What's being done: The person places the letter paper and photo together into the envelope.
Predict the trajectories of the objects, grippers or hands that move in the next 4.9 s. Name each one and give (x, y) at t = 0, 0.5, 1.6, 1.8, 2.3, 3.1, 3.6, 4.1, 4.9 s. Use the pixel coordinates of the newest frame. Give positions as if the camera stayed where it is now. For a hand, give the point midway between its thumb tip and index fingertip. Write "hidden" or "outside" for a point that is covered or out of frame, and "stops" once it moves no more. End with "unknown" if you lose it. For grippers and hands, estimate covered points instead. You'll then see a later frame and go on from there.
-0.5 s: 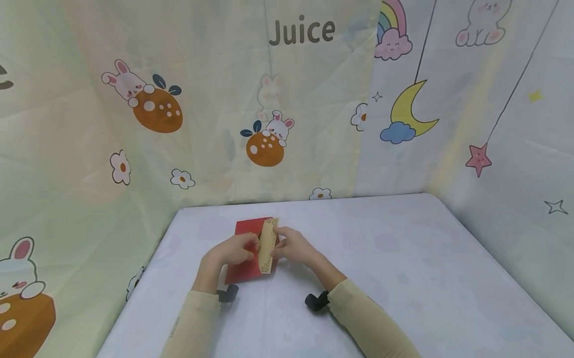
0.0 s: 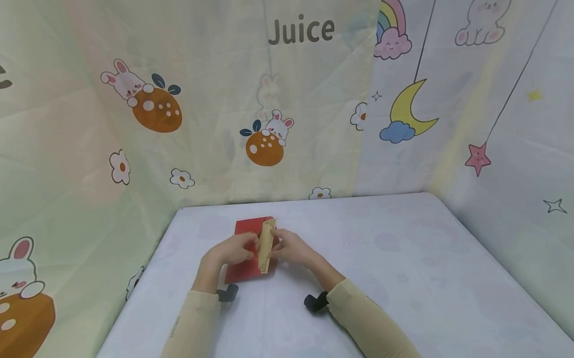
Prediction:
right hand: (270, 243) (270, 244) (266, 247) (266, 247) (263, 252) (261, 255) (261, 254) (258, 254) (256, 249)

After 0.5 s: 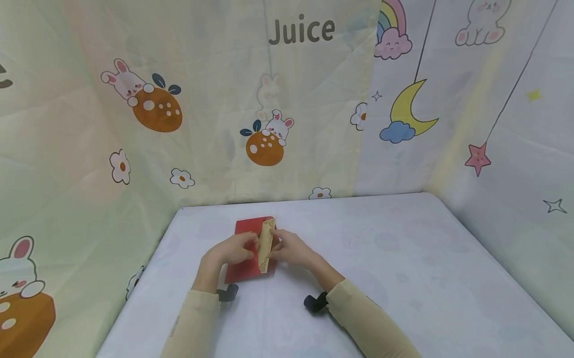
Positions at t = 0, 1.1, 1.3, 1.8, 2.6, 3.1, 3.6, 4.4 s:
right hand: (270, 244) (266, 247) (266, 247) (264, 252) (262, 255) (261, 254) (258, 254) (256, 249)

